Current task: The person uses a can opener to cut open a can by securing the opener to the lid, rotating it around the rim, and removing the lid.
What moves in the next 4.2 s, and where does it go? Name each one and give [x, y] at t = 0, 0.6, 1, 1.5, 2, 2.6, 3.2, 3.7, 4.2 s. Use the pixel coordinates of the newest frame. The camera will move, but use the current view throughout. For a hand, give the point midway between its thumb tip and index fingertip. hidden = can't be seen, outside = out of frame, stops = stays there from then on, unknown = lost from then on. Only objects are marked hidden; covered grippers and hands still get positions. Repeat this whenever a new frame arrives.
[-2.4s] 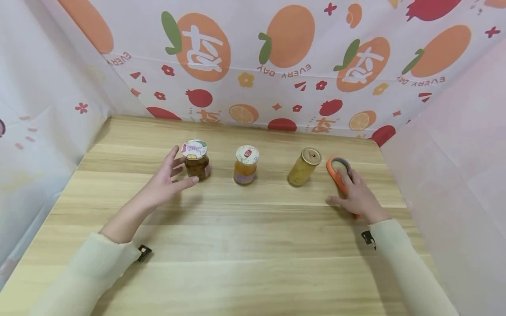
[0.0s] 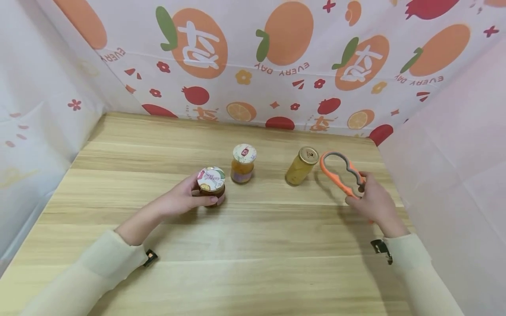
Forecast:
orange and gray jar opener: [345, 177] [345, 160] [317, 166] [267, 181] [245, 191] [237, 201] [229, 201] stops
glass jar of dark brown fruit: [213, 191] [221, 200] [223, 203] [232, 210] [236, 214] [242, 221] hidden hidden hidden
white lid with pink and green print: [211, 178] [220, 187] [223, 190] [233, 197] [237, 200] [246, 203] stops
left hand: [203, 187] [211, 197] [215, 199] [225, 206] [229, 213] [241, 210] [236, 211] stops
right hand: [344, 184] [340, 171] [315, 177] [271, 191] [249, 200] [243, 205] [234, 200] [232, 202] [232, 204]

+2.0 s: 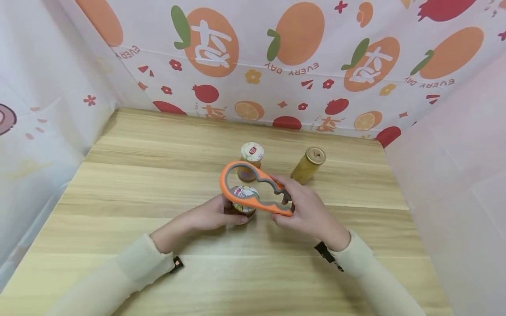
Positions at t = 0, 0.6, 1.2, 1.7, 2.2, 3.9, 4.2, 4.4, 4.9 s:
orange and gray jar opener: [255, 188] [246, 197] [240, 198] [239, 199] [238, 200] [241, 212] [243, 213] stops
white lid with pink and green print: [245, 197] [253, 200] [251, 200] [251, 202] stops
left hand: [236, 209] [249, 207] [243, 207] stops
right hand: [257, 197] [251, 201] [242, 197] [240, 198] [240, 200] [250, 201] [248, 197] [245, 195] [243, 191]

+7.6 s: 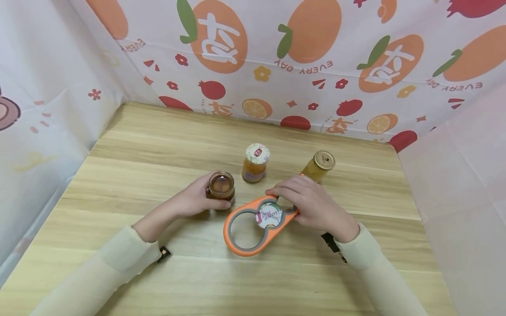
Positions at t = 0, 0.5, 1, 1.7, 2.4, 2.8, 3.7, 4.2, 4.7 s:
glass jar of dark brown fruit: [221, 190] [218, 185] [209, 175] [202, 167] [192, 162] [191, 157] stops
left hand: [218, 194] [214, 187] [205, 177] [200, 168] [191, 160] [190, 155] [171, 142] [188, 164] [237, 200]

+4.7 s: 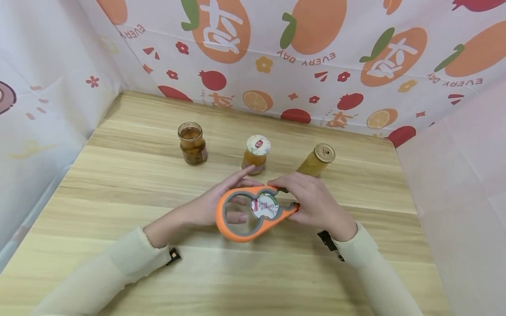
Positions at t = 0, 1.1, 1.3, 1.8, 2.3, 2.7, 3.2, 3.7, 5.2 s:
orange and gray jar opener: [253, 212] [248, 221] [248, 220] [249, 219] [250, 218] [251, 219] [257, 217] [254, 216] [252, 216]
white lid with pink and green print: [265, 207] [260, 215] [260, 214] [261, 214] [253, 217] [240, 207] [223, 189] [195, 182] [187, 192]
left hand: [238, 192] [246, 202] [247, 201] [247, 201] [241, 200] [226, 203] [215, 191] [189, 187] [177, 197]

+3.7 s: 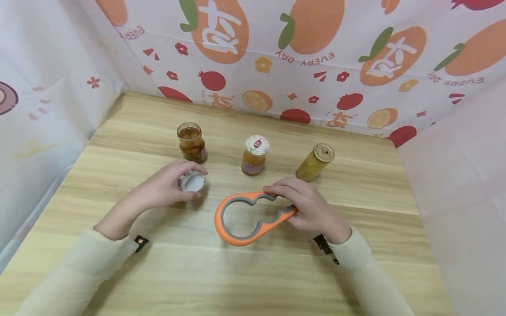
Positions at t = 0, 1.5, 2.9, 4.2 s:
orange and gray jar opener: [252, 216] [251, 216] [255, 208] [253, 203]
white lid with pink and green print: [193, 182] [185, 192] hidden [178, 191]
left hand: [188, 187] [176, 197] [232, 154] [245, 154]

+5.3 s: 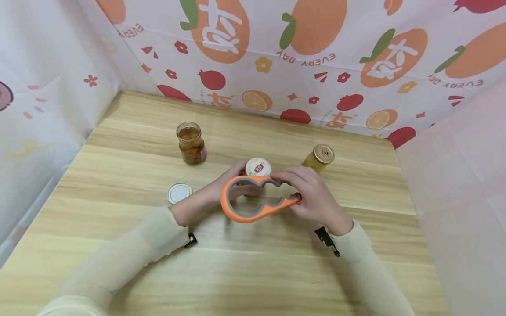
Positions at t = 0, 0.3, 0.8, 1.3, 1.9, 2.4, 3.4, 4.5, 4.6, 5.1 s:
orange and gray jar opener: [258, 197] [257, 195] [254, 195] [253, 198] [251, 197] [248, 194] [249, 192] [252, 196] stops
glass jar of orange fruit: [254, 182] [253, 186] [251, 192] [250, 200] [250, 202] [249, 202] hidden [253, 201] stops
white lid with red logo: [258, 168] [258, 172] [260, 185] [260, 193] stops
left hand: [247, 177] [250, 184] [251, 193] [254, 197] [255, 196] [256, 196] [257, 197] [256, 184] [257, 182] [258, 197]
right hand: [268, 185] [266, 184] [265, 183] [262, 186] [261, 186] [253, 186] [255, 188] [258, 189] [256, 189] [254, 178]

